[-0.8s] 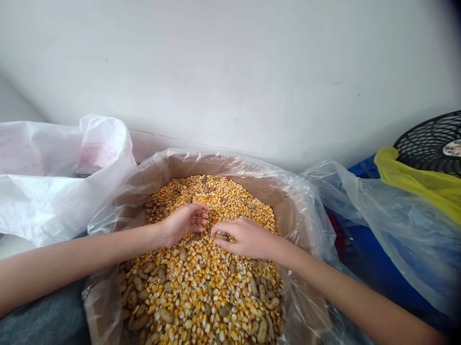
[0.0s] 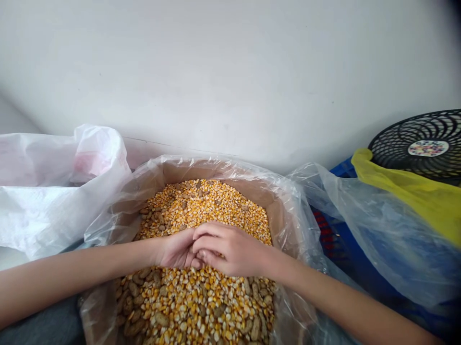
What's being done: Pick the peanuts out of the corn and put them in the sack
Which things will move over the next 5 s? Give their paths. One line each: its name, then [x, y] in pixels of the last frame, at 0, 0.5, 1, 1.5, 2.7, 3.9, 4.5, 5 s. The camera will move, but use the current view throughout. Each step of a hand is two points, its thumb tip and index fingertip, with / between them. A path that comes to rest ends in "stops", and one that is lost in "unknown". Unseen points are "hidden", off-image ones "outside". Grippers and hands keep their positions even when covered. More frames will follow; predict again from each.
handful of peanuts: [200, 239] [194, 237] [196, 243] [186, 224] [196, 237] [196, 235] [193, 229] [193, 228]
left hand: [212, 239]/[213, 249] [206, 224]/[210, 231] [209, 226]/[214, 238] [195, 211]/[193, 216] [206, 222]/[210, 228] [205, 219]/[210, 226] [201, 215]/[205, 219] [201, 216]/[207, 220]
right hand: [208, 252]/[197, 257] [230, 270]/[226, 267] [211, 240]/[202, 239] [217, 230]/[206, 226] [206, 235]/[203, 235] [207, 235]/[199, 230] [239, 253]/[234, 244] [240, 245]/[241, 247]

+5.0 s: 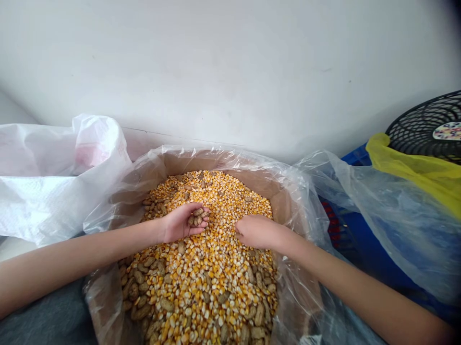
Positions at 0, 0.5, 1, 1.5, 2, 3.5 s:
handful of peanuts: [196, 218] [202, 228] [199, 222] [198, 222] [202, 230] [192, 216]
left hand: [203, 207]/[209, 211] [211, 216]/[216, 222] [207, 211]/[212, 215] [206, 211]/[211, 215] [211, 219]/[217, 227] [204, 208]/[208, 211]
right hand: [244, 235]/[244, 237] [211, 231]/[213, 226] [245, 235]/[246, 233] [234, 223]/[238, 224] [211, 229]/[212, 226] [205, 234]/[194, 229]

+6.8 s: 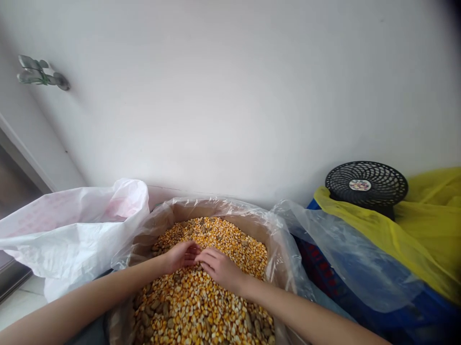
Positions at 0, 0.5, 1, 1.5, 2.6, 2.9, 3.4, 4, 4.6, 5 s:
handful of peanuts: hidden hidden hidden [197, 261] [195, 267] [197, 271] [192, 258] [190, 258] [195, 264] [196, 268]
left hand: [197, 242]/[200, 249] [196, 242]/[197, 246] [197, 246]/[200, 249] [202, 249]/[203, 253] [206, 255]/[207, 261] [206, 257]/[208, 261] [198, 247]/[199, 252] [195, 248]/[197, 251] [202, 253]/[204, 256] [206, 255]/[207, 260]
right hand: [203, 265]/[195, 264] [204, 268]/[197, 265] [205, 277]/[195, 274] [204, 264]/[201, 260] [201, 282]/[191, 280] [202, 274]/[195, 264] [223, 255]/[218, 254] [212, 264]/[208, 263] [205, 263]/[200, 261] [204, 279]/[196, 277]

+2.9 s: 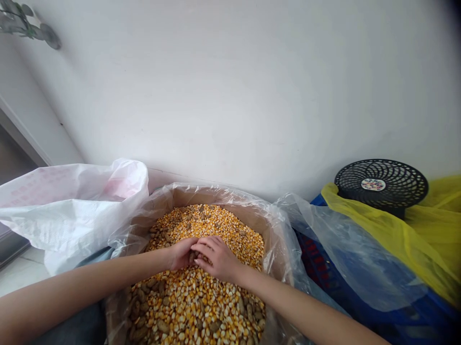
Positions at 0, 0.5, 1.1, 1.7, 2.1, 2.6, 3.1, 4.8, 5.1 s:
handful of peanuts: [194, 255] [190, 243] [188, 242] [192, 249] [193, 252] [193, 247] [193, 254] hidden [189, 253]
left hand: [204, 242]/[206, 246] [196, 232]/[197, 237] [193, 233]/[195, 236] [199, 238]/[202, 241] [204, 241]/[204, 245] [199, 236]/[200, 241] [204, 241]/[204, 246] unknown
right hand: [199, 258]/[192, 249] [221, 242]/[215, 241] [209, 249]/[205, 248] [203, 249]/[198, 246] [201, 263]/[193, 261] [197, 271]/[190, 270] [198, 262]/[193, 253] [199, 245]/[194, 242] [194, 264]/[189, 263]

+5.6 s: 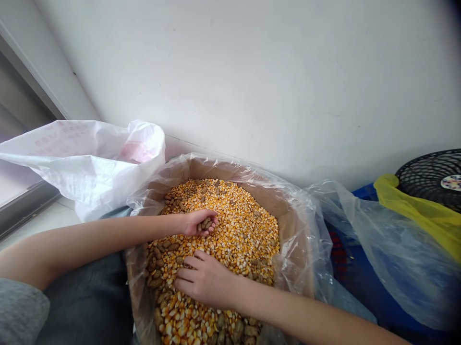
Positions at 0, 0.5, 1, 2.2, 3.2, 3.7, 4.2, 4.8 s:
handful of peanuts: [205, 225] [204, 226] [205, 223] [206, 223] [206, 221] [205, 217] stops
left hand: [217, 215]/[217, 222] [218, 214]/[220, 218] [216, 212]/[214, 218] [215, 213]/[219, 218] [217, 210]/[220, 217] [214, 207]/[217, 211] stops
right hand: [182, 288]/[182, 286] [212, 228]/[205, 221] [223, 265]/[219, 261] [225, 246]/[219, 244] [215, 243]/[211, 239] [216, 239]/[206, 233] [216, 285]/[204, 270] [212, 281]/[199, 266]

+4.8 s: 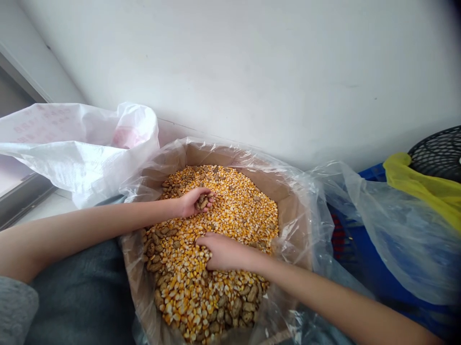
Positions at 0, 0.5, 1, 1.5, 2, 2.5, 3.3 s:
handful of peanuts: [202, 201] [201, 201] [205, 207] [208, 213] stops
left hand: [211, 192]/[213, 195] [208, 189]/[210, 192] [215, 197]/[218, 201] [220, 201]/[224, 208] [217, 199]/[219, 203] [215, 199]/[217, 201] [219, 200]/[219, 205]
right hand: [210, 264]/[197, 250] [221, 223]/[217, 218] [222, 210]/[217, 204] [221, 209]/[216, 203] [217, 221]/[214, 219] [215, 225]/[213, 219] [219, 213]/[212, 201]

